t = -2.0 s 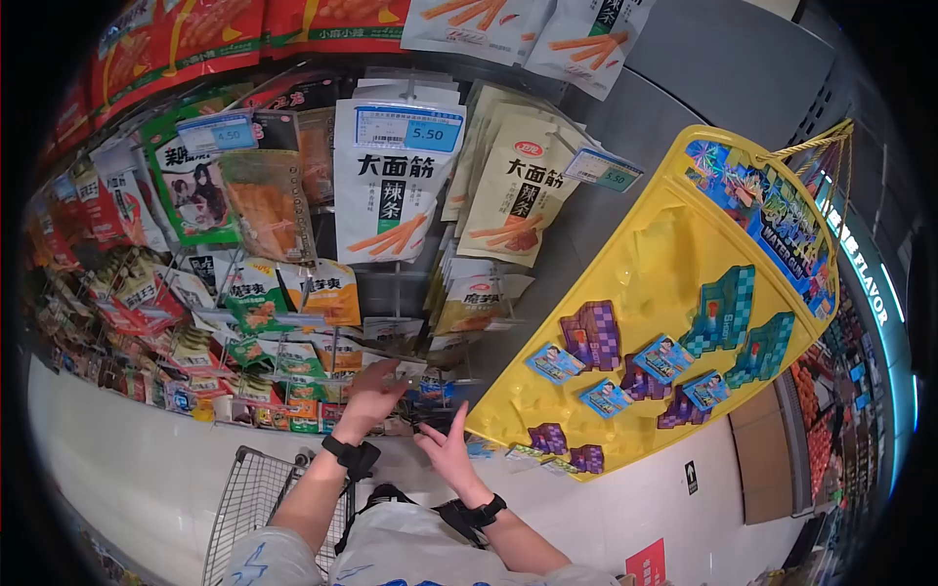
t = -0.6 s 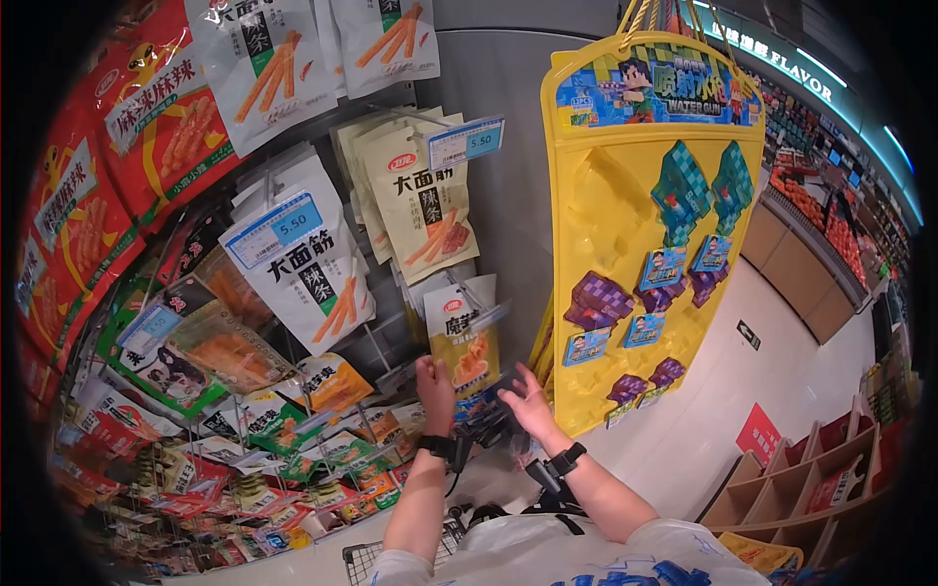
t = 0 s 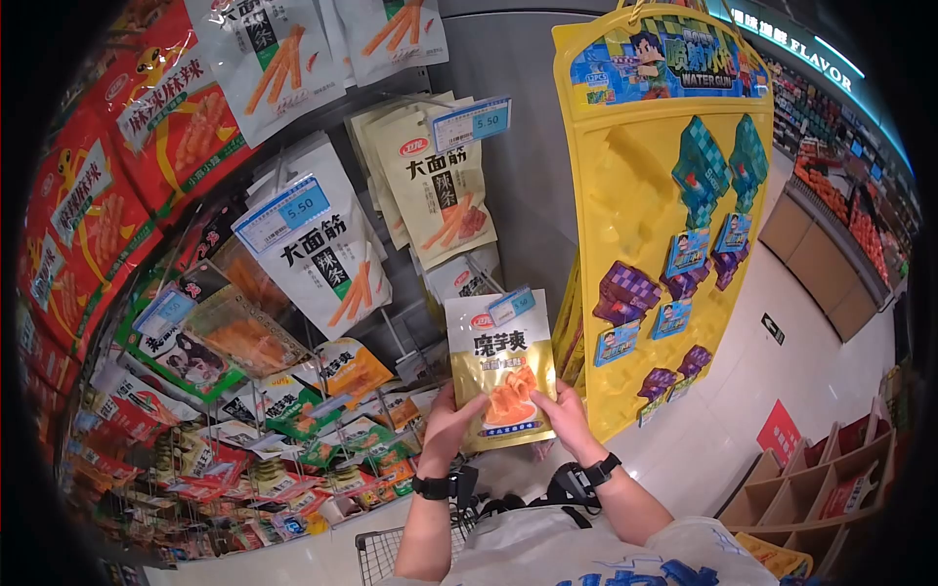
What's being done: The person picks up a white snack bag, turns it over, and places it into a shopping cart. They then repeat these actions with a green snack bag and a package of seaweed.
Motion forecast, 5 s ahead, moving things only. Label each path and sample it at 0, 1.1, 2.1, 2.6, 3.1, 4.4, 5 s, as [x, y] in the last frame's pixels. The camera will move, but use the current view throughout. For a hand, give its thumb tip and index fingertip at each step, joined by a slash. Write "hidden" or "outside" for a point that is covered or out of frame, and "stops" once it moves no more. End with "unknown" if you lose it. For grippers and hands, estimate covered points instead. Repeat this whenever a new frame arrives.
white and gold konjac snack bag: [501, 368] [500, 400] [472, 409] [466, 418] [480, 403] [439, 421] [455, 427]
left hand: [481, 395]/[474, 383] [505, 464]/[483, 441] [487, 454]/[481, 440] [469, 469]/[460, 447] [477, 473]/[465, 457] [432, 471]/[446, 453] [458, 469]/[455, 454]
right hand: [534, 393]/[532, 382] [531, 417]/[528, 404] [518, 433]/[522, 398] [520, 442]/[510, 426] [529, 437]/[520, 422] [523, 454]/[514, 424] [515, 459]/[509, 435]

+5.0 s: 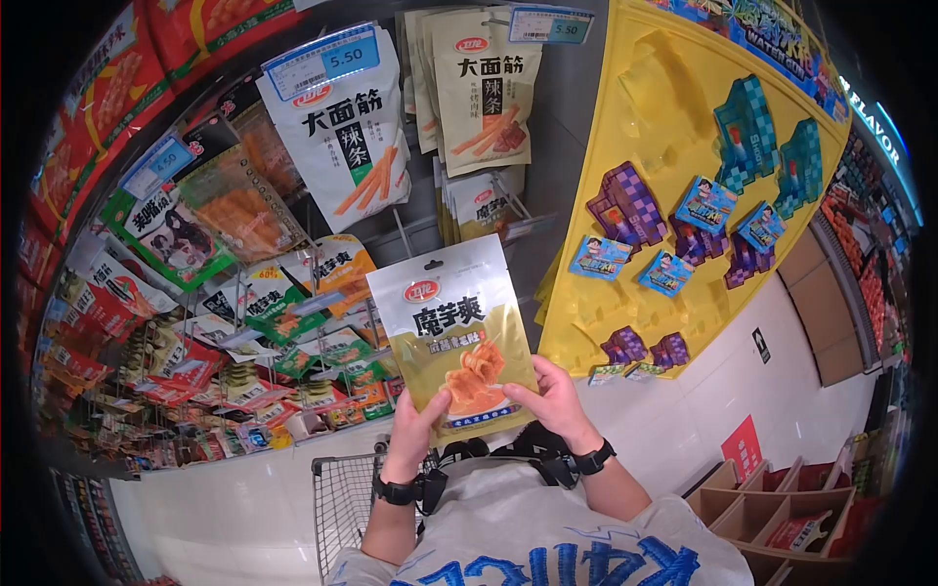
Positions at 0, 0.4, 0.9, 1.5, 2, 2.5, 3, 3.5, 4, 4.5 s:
white and gold konjac snack bag: [454, 340] [462, 338] [462, 339] [472, 419] [462, 352] [474, 371] [473, 357] [465, 360] [504, 439] [484, 519]
left hand: [444, 392]/[443, 375] [450, 389]/[446, 369] [450, 392]/[442, 373] [442, 396]/[430, 382] [449, 395]/[423, 361] [411, 379]/[433, 372] [400, 371]/[433, 359] [388, 395]/[428, 374] [427, 499]/[466, 465] [482, 566]/[468, 552]
right hand: [508, 391]/[504, 364] [518, 388]/[514, 367] [523, 384]/[521, 358] [512, 386]/[513, 376] [518, 375]/[521, 347] [553, 359]/[520, 364] [548, 361]/[522, 346] [568, 333]/[512, 349] [559, 372]/[526, 403] [538, 498]/[515, 491]

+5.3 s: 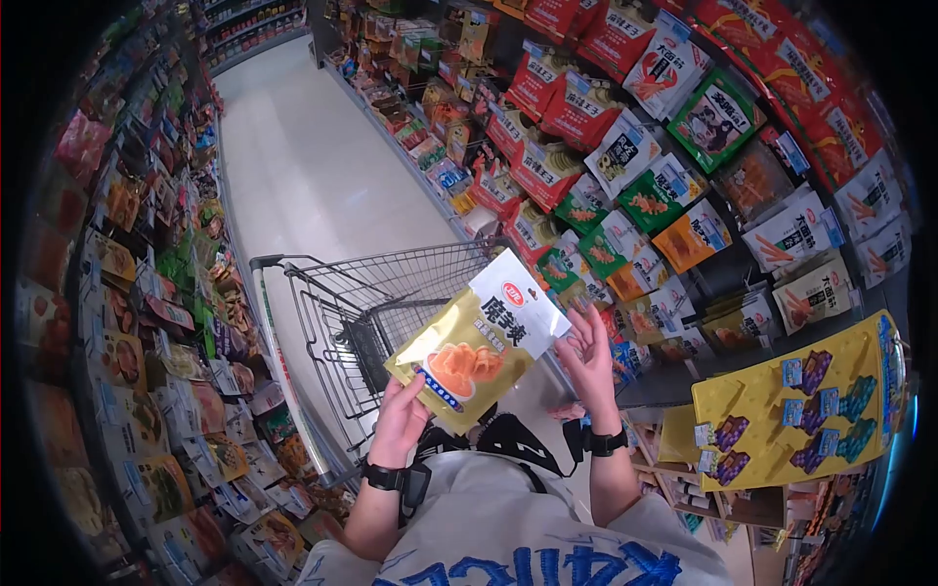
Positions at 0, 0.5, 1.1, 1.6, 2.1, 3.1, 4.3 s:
white and gold konjac snack bag: [476, 341] [450, 320] [430, 331] [424, 346] [426, 355] [435, 345] [532, 369]
left hand: [419, 376]/[419, 355] [397, 344]/[398, 339] [407, 356]/[404, 356] [409, 360]/[408, 370] [408, 378]/[407, 378] [406, 350]/[404, 350] [547, 365]/[546, 354]
right hand: [559, 345]/[589, 307] [507, 311]/[504, 308] [456, 326]/[458, 327] [445, 346]/[448, 346] [454, 360]/[454, 360] [469, 343]/[470, 343] [607, 390]/[605, 384]

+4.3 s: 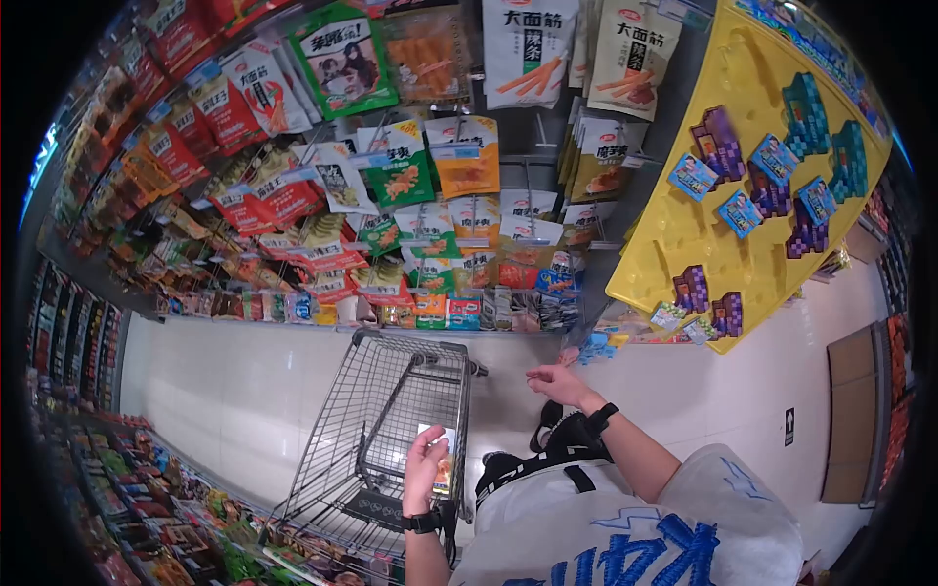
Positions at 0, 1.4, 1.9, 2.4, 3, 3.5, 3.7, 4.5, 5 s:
white and gold konjac snack bag: [604, 158] [604, 158] [606, 151] [605, 158] [603, 169] [606, 185] [602, 191] [566, 212] [587, 194]
left hand: [446, 443]/[441, 429] [579, 200]/[570, 193] [596, 176]/[580, 168] [589, 181]/[581, 182] [564, 167]/[563, 172] [563, 173]/[562, 177] [558, 179]/[558, 182] [537, 236]/[536, 223] [566, 257]/[551, 233]
right hand: [531, 385]/[528, 375] [569, 229]/[588, 222] [576, 218]/[588, 215] [578, 223]/[587, 221] [585, 226]/[598, 235] [589, 245]/[583, 244] [585, 255]/[577, 254] [572, 272]/[568, 265] [573, 261]/[572, 255]

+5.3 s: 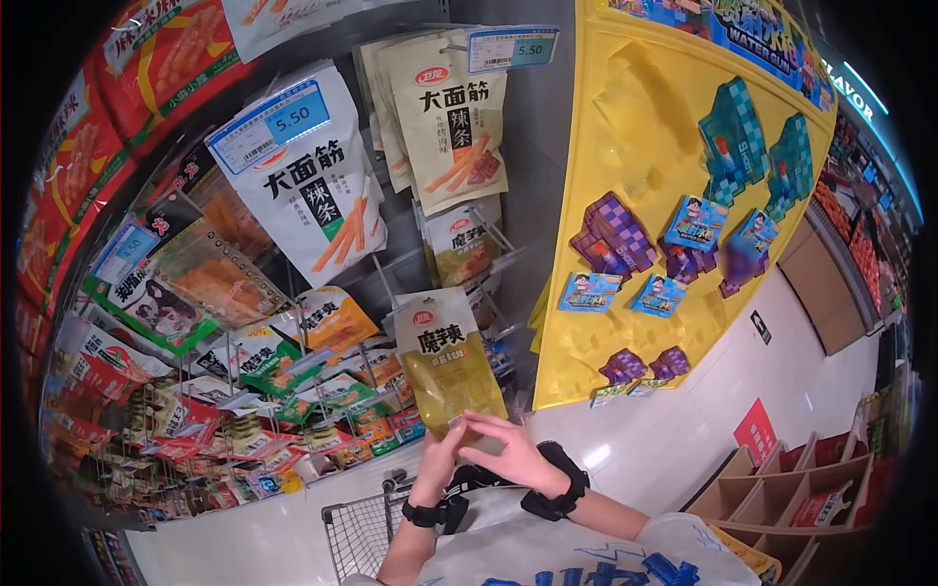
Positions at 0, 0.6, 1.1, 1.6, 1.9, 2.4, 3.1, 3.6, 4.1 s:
white and gold konjac snack bag: [448, 362] [453, 368] [471, 377] [471, 364] [478, 367] [449, 373] [448, 378] [464, 425] [459, 393]
left hand: [460, 424]/[458, 410] [431, 421]/[446, 407] [424, 416]/[441, 404] [488, 433]/[469, 402] [457, 421]/[472, 412] [422, 426]/[440, 415] [437, 418]/[434, 406] [431, 426]/[427, 412] [442, 428]/[437, 415]
right hand: [467, 452]/[468, 423] [482, 436]/[516, 380] [502, 423]/[498, 411] [492, 431]/[487, 415] [476, 441]/[472, 422] [492, 416]/[487, 396] [496, 411]/[494, 394] [494, 420]/[493, 409] [500, 417]/[498, 397]

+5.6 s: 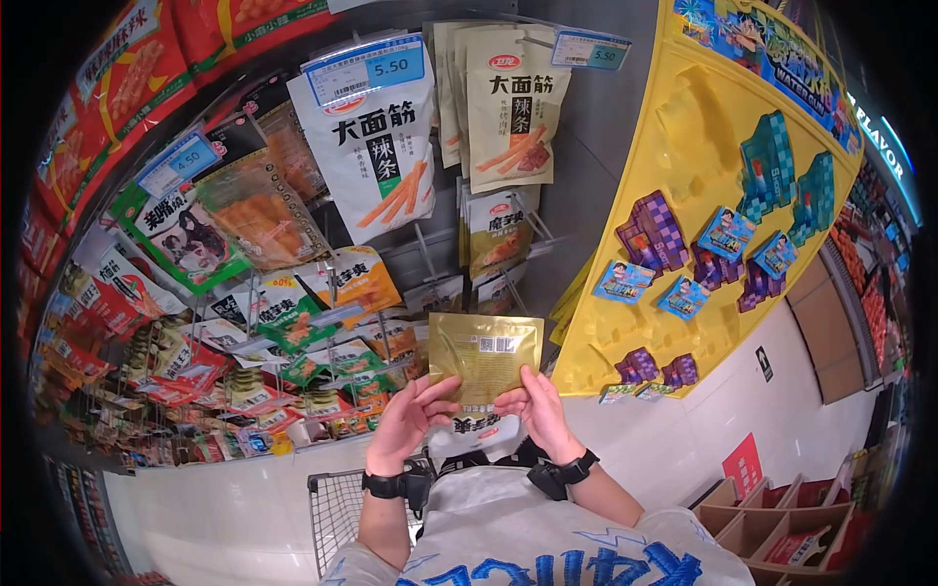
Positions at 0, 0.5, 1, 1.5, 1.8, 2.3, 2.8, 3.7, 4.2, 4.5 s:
white and gold konjac snack bag: [482, 378] [482, 372] [471, 385] [484, 418] [473, 457] [403, 571] outside [396, 577] [407, 564] [415, 560]
left hand: [405, 381]/[442, 371] [402, 377]/[443, 372] [452, 424]/[438, 398] [483, 478]/[472, 461] [474, 522]/[465, 504] outside outside outside [417, 579]/[417, 579] [426, 574]/[424, 573]
right hand: [528, 370]/[507, 374] [550, 366]/[504, 377] [514, 401]/[503, 382] [528, 438]/[516, 416] [519, 478]/[503, 459] [453, 546]/[438, 507] outside/[376, 579] [385, 553]/[382, 553] [410, 551]/[406, 542] [418, 547]/[413, 536]

